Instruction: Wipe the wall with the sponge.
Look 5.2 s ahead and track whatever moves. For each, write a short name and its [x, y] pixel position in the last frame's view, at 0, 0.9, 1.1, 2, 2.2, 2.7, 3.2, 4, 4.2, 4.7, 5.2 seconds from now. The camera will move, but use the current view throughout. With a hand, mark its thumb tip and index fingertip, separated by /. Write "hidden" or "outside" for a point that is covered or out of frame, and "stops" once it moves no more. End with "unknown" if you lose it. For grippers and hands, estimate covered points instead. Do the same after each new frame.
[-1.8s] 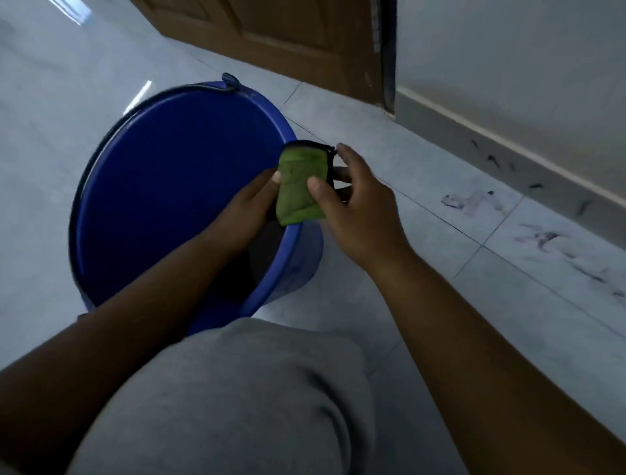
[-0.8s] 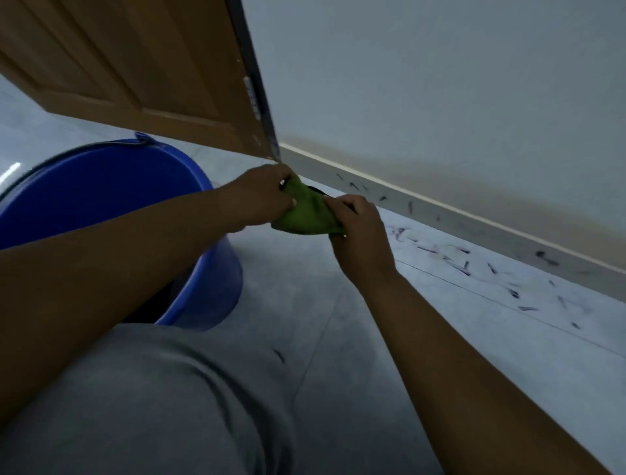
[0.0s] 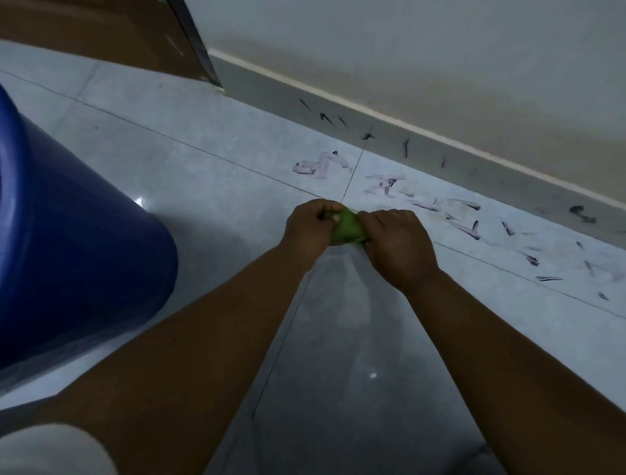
green and black sponge cloth: [348, 227] [274, 116] [310, 120] [326, 120] [361, 132] [313, 107] [310, 105] [343, 110] [405, 137] [372, 126] [494, 176]
left hand: [332, 222]/[343, 212] [319, 217]/[296, 195] [319, 219]/[296, 196] [321, 220]/[297, 196] [321, 220]/[297, 195] [322, 219]/[297, 195] [321, 219]/[296, 194] [340, 227]/[313, 202] [351, 236]/[322, 210] [353, 236]/[322, 209] [384, 253]/[355, 219]
right hand: [373, 236]/[365, 217] [279, 113]/[282, 111] [320, 135]/[306, 118] [349, 139]/[341, 127] [392, 158]/[378, 144] [331, 146]/[310, 129] [316, 140]/[296, 114] [347, 143]/[322, 130] [420, 161]/[390, 148] [381, 169]/[351, 149] [514, 190]/[480, 175]

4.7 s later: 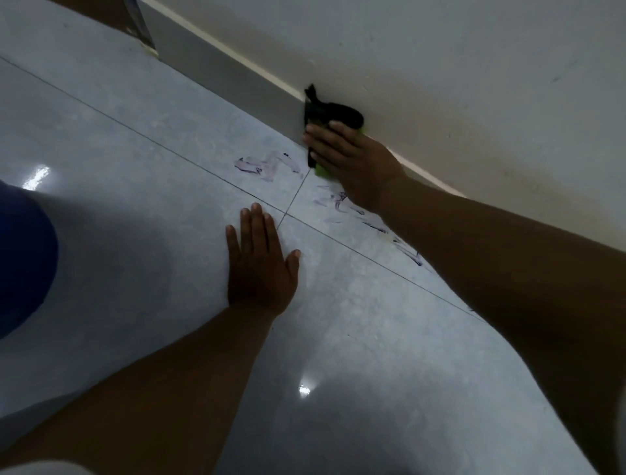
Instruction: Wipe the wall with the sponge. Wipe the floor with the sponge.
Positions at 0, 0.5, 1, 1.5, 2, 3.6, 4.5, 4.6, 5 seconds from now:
green and black sponge cloth: [329, 131] [441, 203] [505, 242] [429, 196] [525, 257] [530, 256] [559, 317] [552, 314] [521, 301]
left hand: [295, 250]/[264, 215] [327, 271]/[300, 231] [352, 284]/[329, 242] [364, 293]/[343, 248] [389, 310]/[376, 268] [401, 316]/[386, 273] stops
right hand: [333, 180]/[303, 152] [458, 220]/[428, 201] [526, 264]/[491, 250] [433, 221]/[409, 200] [529, 276]/[501, 256] [546, 282]/[517, 265] [534, 318]/[568, 309] [528, 320]/[559, 306] [497, 295]/[528, 292]

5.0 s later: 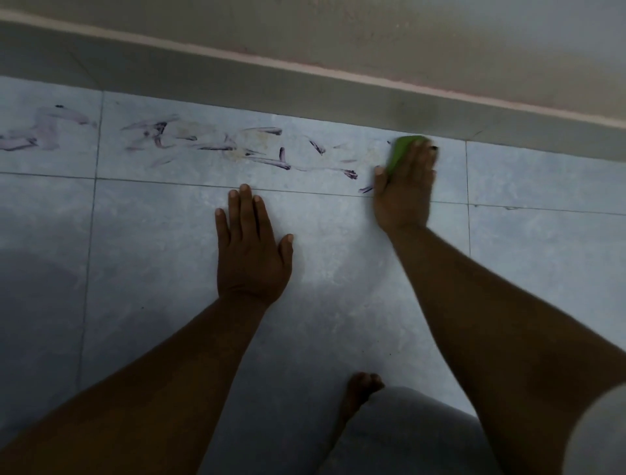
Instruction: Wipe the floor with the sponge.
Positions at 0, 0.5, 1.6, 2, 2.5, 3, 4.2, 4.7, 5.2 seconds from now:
green and black sponge cloth: [411, 161] [455, 169] [338, 157] [411, 173] [344, 166] [296, 151] [260, 161] [243, 141] [260, 143]
left hand: [287, 232]/[252, 195] [287, 232]/[252, 197] [287, 233]/[252, 197] [236, 235]/[217, 200] [216, 249]/[189, 207] [216, 248]/[190, 206] [165, 239]/[128, 197] stops
right hand: [383, 167]/[418, 148] [431, 171]/[470, 162] [319, 173]/[332, 134] [383, 175]/[421, 164] [317, 176]/[340, 146] [269, 162]/[289, 129] [231, 174]/[247, 134] [203, 145]/[247, 116] [220, 137]/[268, 114]

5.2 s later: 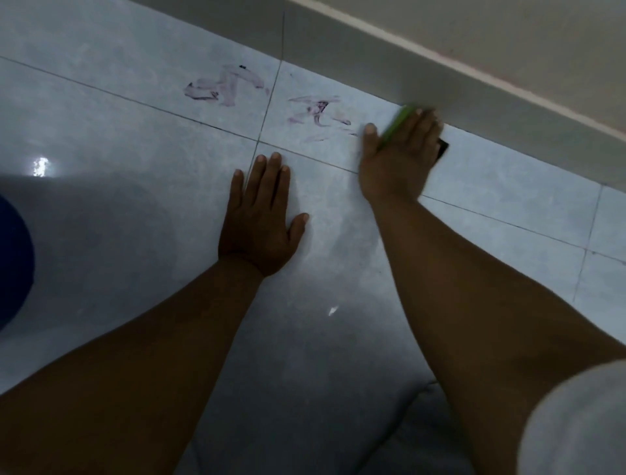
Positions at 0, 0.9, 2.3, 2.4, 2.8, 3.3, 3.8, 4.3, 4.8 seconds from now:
green and black sponge cloth: [409, 140] [390, 152] [350, 119] [345, 114] [299, 139] [272, 107] [265, 85] [251, 77] [231, 65]
left hand: [302, 210]/[280, 165] [264, 203]/[234, 158] [264, 201]/[234, 157] [265, 202]/[234, 158] [260, 201]/[235, 157] [239, 196]/[220, 157] [207, 189]/[175, 146] [208, 192]/[176, 148] [196, 188]/[163, 150]
right hand: [376, 126]/[423, 113] [352, 161]/[386, 124] [305, 125]/[354, 94] [297, 124]/[346, 91] [278, 175]/[288, 125] [242, 141]/[259, 90] [237, 115]/[251, 67] [233, 106]/[231, 60] [237, 96]/[216, 55]

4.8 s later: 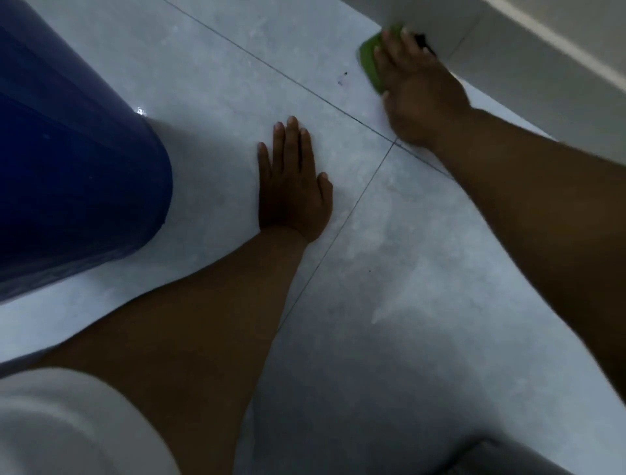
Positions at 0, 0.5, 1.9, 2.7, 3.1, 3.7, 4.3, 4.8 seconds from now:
green and black sponge cloth: [393, 62] [385, 132] [467, 169] [409, 112] [438, 225] [483, 213] [570, 219] outside
left hand: [321, 174]/[301, 131] [314, 174]/[299, 130] [309, 169]/[297, 127] [321, 178]/[301, 139] [316, 179]/[300, 139] [335, 187]/[314, 149] [341, 188]/[321, 151] [353, 187]/[324, 151]
right hand: [388, 94]/[379, 49] [399, 162]/[367, 136] [453, 201]/[464, 153] [394, 134]/[401, 97] [420, 243]/[409, 230] [457, 218]/[474, 187] [542, 225]/[563, 209] [621, 256]/outside

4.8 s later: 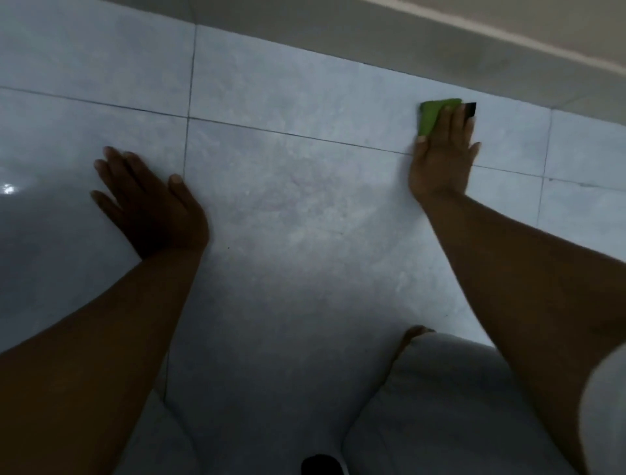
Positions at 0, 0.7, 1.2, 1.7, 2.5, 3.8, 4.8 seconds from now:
green and black sponge cloth: [445, 125] [462, 164] [301, 134] [500, 136] [501, 172] [461, 166] [471, 182]
left hand: [169, 177]/[120, 154] [174, 177]/[121, 153] [170, 175]/[114, 149] [228, 178]/[204, 142] [406, 174]/[401, 134] [372, 177]/[365, 137] [374, 176]/[363, 138]
right hand: [429, 136]/[453, 110] [436, 158]/[472, 144] [298, 158]/[296, 122] [488, 140]/[518, 119] [485, 175]/[500, 163] [447, 172]/[469, 148] [501, 196]/[522, 181]

